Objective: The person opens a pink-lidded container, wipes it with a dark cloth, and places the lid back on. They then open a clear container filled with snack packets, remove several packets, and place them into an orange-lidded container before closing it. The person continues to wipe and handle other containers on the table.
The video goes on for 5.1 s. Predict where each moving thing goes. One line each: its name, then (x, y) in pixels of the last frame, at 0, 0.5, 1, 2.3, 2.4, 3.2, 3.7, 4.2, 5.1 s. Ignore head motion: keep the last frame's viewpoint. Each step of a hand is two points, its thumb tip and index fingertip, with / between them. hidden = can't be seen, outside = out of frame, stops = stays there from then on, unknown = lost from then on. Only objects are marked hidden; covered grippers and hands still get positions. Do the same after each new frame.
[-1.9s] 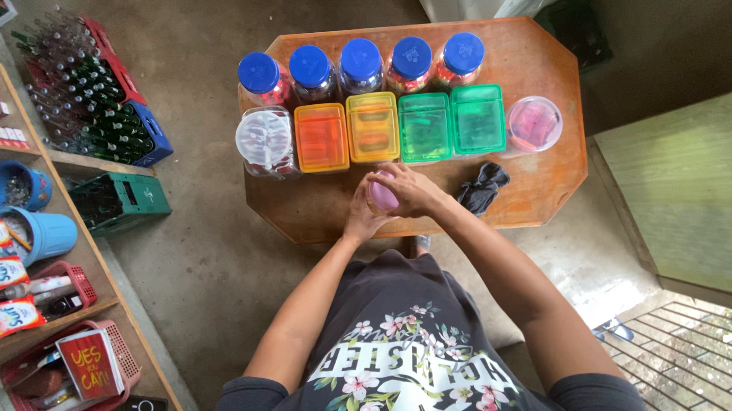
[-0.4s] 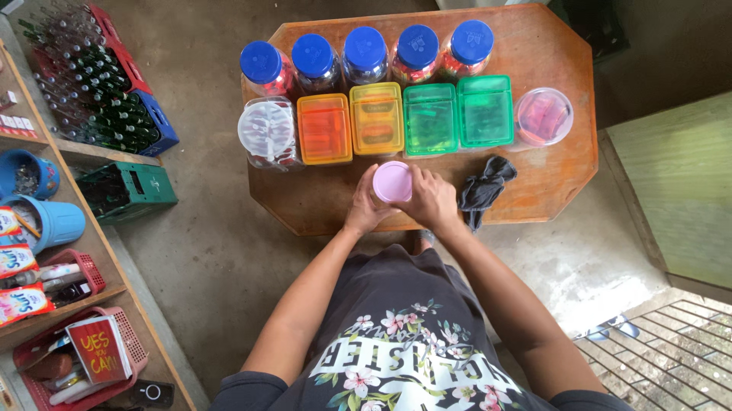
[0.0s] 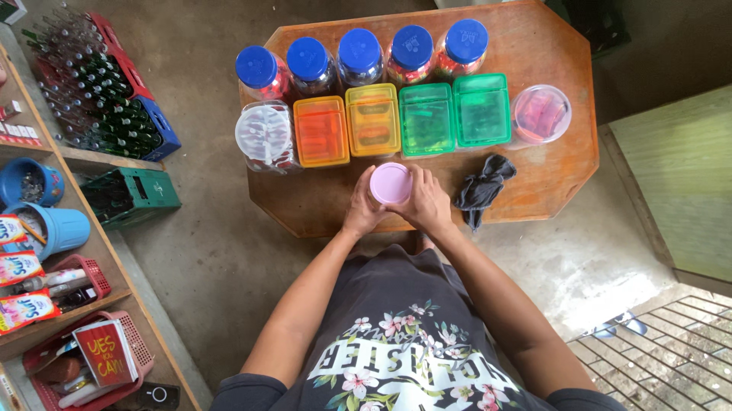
jar with light pink lid: (390, 187) (391, 186) (398, 192) (419, 192) (425, 191) (435, 199) (430, 208) (500, 179) (526, 43)
dark cloth: (484, 187) (484, 187) (484, 187) (473, 195) (478, 206) (458, 208) (471, 217) (503, 181) (553, 181)
left hand: (392, 209)/(372, 167) (397, 210)/(372, 169) (399, 220)/(384, 169) (429, 212)/(405, 166) (434, 213)/(409, 166) (446, 229)/(419, 168) (436, 234)/(420, 174) (491, 219)/(501, 150) (533, 66)/(506, 24)
right hand: (386, 211)/(412, 162) (388, 209)/(397, 151) (403, 214)/(392, 161) (476, 194)/(483, 178) (480, 207)/(492, 184) (462, 208)/(474, 191) (464, 220)/(474, 201) (497, 175)/(499, 169) (550, 171)/(553, 167)

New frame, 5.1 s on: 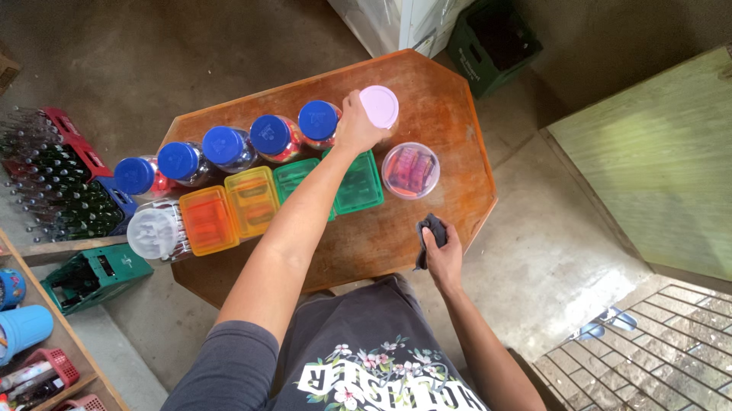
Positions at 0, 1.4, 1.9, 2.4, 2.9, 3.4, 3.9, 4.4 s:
jar with light pink lid: (376, 111) (356, 134) stops
clear round plastic tub: (409, 172) (398, 179) (399, 237) (310, 276) (271, 303) (268, 287) (281, 274) (285, 298)
translucent pink round lid: (411, 170) (402, 174) (430, 235) (339, 282) (286, 307) (272, 286) (299, 269) (308, 303)
left hand: (393, 127)/(358, 94) (339, 258)/(335, 237) (322, 274)/(325, 248) (276, 272)/(304, 257) (236, 290)/(281, 275) (219, 295)/(256, 270) (241, 286)/(271, 268) (254, 294)/(283, 273)
right hand: (426, 228)/(434, 219) (396, 213)/(386, 152) (403, 256)/(443, 206) (319, 305)/(357, 253) (285, 354)/(292, 286) (362, 230)/(348, 204) (329, 257)/(345, 208) (298, 344)/(297, 271)

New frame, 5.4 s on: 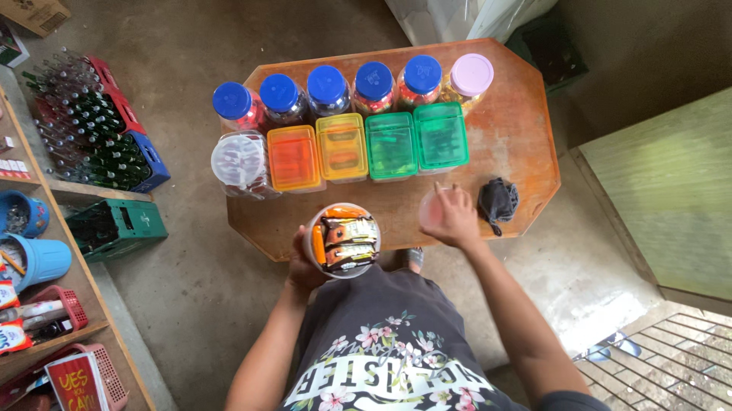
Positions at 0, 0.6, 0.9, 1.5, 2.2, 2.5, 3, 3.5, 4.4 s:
clear round plastic tub: (342, 241) (339, 230) (344, 222) (349, 214) (295, 206) (283, 195) (273, 186) (256, 193) (320, 184)
translucent pink round lid: (436, 211) (442, 196) (462, 196) (452, 197) stops
dark snack packets: (349, 232) (346, 230) (349, 223) (355, 218) (354, 220) (340, 225) (340, 227) (409, 191) (408, 200)
dark snack packet: (350, 253) (347, 250) (351, 246) (356, 242) (359, 238) (345, 243) (343, 243) (402, 195) (405, 215)
orange snack packet: (319, 244) (318, 242) (320, 237) (326, 232) (342, 235) (323, 235) (324, 227) (305, 221) (333, 211)
orange snack packet: (343, 212) (339, 210) (342, 205) (346, 201) (350, 203) (334, 206) (336, 206) (318, 199) (347, 189)
left hand: (299, 225)/(339, 217) (291, 230)/(333, 219) (294, 227)/(334, 217) (299, 222)/(340, 212) (297, 221)/(335, 216) (288, 225)/(327, 220) (289, 223)/(328, 220) (277, 223)/(313, 211) (322, 198)/(331, 206)
right hand: (423, 227)/(439, 178) (427, 215)/(438, 181) (487, 188)/(492, 181) (477, 197)/(482, 195) (367, 253)/(351, 210) (348, 252)/(340, 216) (340, 260)/(334, 211) (397, 199)/(413, 178) (369, 209)/(374, 195)

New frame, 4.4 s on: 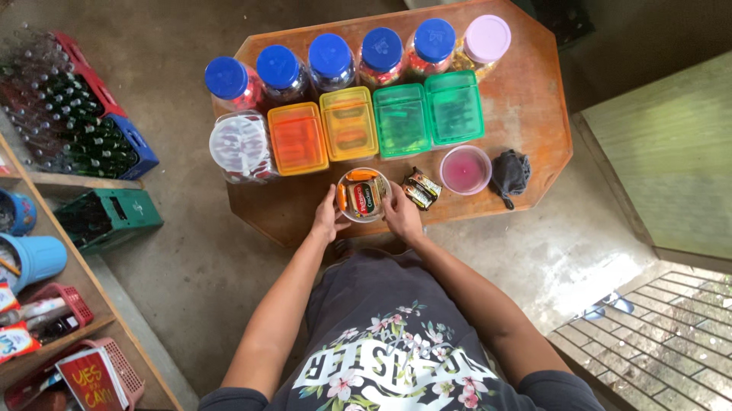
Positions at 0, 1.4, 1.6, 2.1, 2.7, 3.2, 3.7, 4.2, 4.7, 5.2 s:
clear round plastic tub: (364, 195) (583, 108) stops
dark snack packets: (424, 184) (429, 182) (449, 172) (477, 118) (459, 120) (458, 124) (473, 111) hidden hidden hidden
dark snack packet: (416, 195) (416, 195) (416, 195) (416, 195) (416, 195) (416, 195) (417, 193) (461, 127) (457, 124) (457, 122)
green box lid: (454, 106) (453, 106) (459, 104) (471, 83) (471, 82) (471, 84) (473, 84) (476, 80) stops
left hand: (331, 184)/(339, 190) (442, 144)/(460, 123) (448, 141)/(465, 118) (469, 88)/(474, 75) (467, 86)/(472, 75) (463, 87)/(472, 73) (462, 94)/(472, 77) (467, 89)/(475, 72) stops
right hand: (383, 195)/(387, 179) (436, 195)/(432, 176) (459, 179)/(454, 168) (484, 129)/(484, 114) (458, 116)/(456, 108) (453, 121)/(455, 114) (429, 207)/(426, 180) (477, 132)/(466, 120) (475, 130)/(463, 117) (475, 125)/(467, 127)

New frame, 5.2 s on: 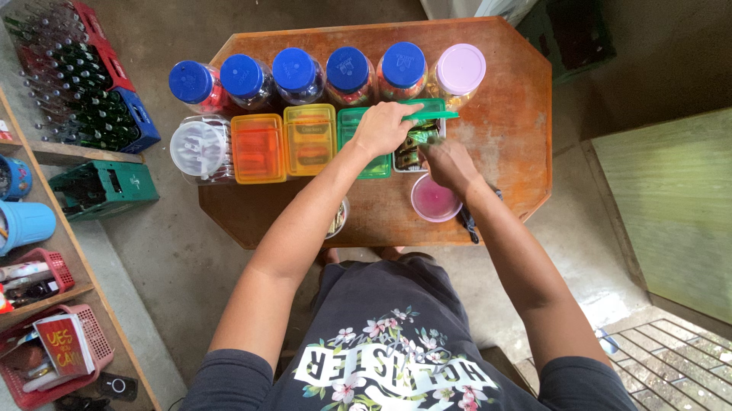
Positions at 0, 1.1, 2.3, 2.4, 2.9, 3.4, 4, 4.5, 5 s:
clear round plastic tub: (339, 218) (339, 218) (339, 218) (339, 218) (316, 217) (319, 218) (329, 210) stops
green box lid: (428, 112) (417, 139) (426, 134) stops
orange snack packet: hidden (296, 216) (296, 216) (297, 216) (302, 217) (302, 212) (270, 213) (281, 238) (347, 222)
orange snack packet: (303, 199) (303, 199) (303, 199) (303, 199) (282, 202) (263, 208) (251, 217) (359, 225) (361, 228)
left hand: (412, 122)/(423, 106) (403, 184)/(417, 156) (368, 179)/(360, 144) (320, 184)/(317, 166) (304, 233)/(297, 201) (300, 217)/(301, 199) (249, 219)/(240, 205) (253, 219)/(269, 215) (327, 214)/(331, 208)
right hand: (430, 157)/(423, 159) (443, 166)/(450, 155) (449, 175)/(464, 161) (437, 184)/(441, 177) (320, 218)/(336, 213) (319, 208)/(318, 196) (317, 200)/(318, 194) (419, 207)/(425, 199) (399, 212)/(404, 212)

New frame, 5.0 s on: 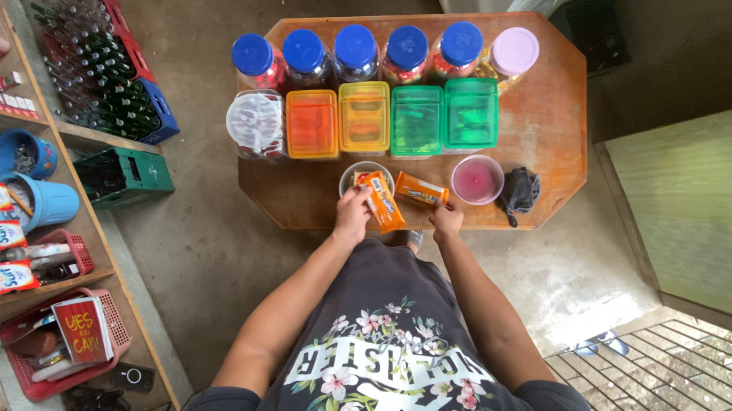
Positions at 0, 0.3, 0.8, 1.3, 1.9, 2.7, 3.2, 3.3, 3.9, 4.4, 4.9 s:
orange box lid: (312, 123) (312, 123) (312, 123) (312, 123) (307, 125) (303, 106) (303, 92) (300, 91) (284, 91) stops
orange snack packet: (382, 201) (411, 200) (425, 196) stops
orange snack packet: (421, 191) (438, 193) (456, 193) (446, 194) (428, 176) (415, 164) (387, 144) (367, 139) (296, 119) (283, 98) (271, 96)
left hand: (368, 188)/(370, 184) (400, 188)/(400, 181) (423, 183)/(413, 175) (412, 199)/(410, 188) (334, 163)/(324, 135) (327, 109)/(313, 99) (305, 94)/(295, 68) (300, 97)/(290, 66) (310, 161)/(307, 134) (312, 163)/(315, 136) (308, 159)/(312, 143)
right hand: (438, 190)/(441, 191) (442, 191)/(439, 192) (454, 194)/(452, 194) (454, 192)/(450, 191) (461, 180)/(458, 180) (459, 179)/(459, 178) (443, 172)/(443, 171) (425, 170)/(425, 167) (361, 141)/(362, 140) (346, 114)/(354, 104) (336, 118)/(332, 96)

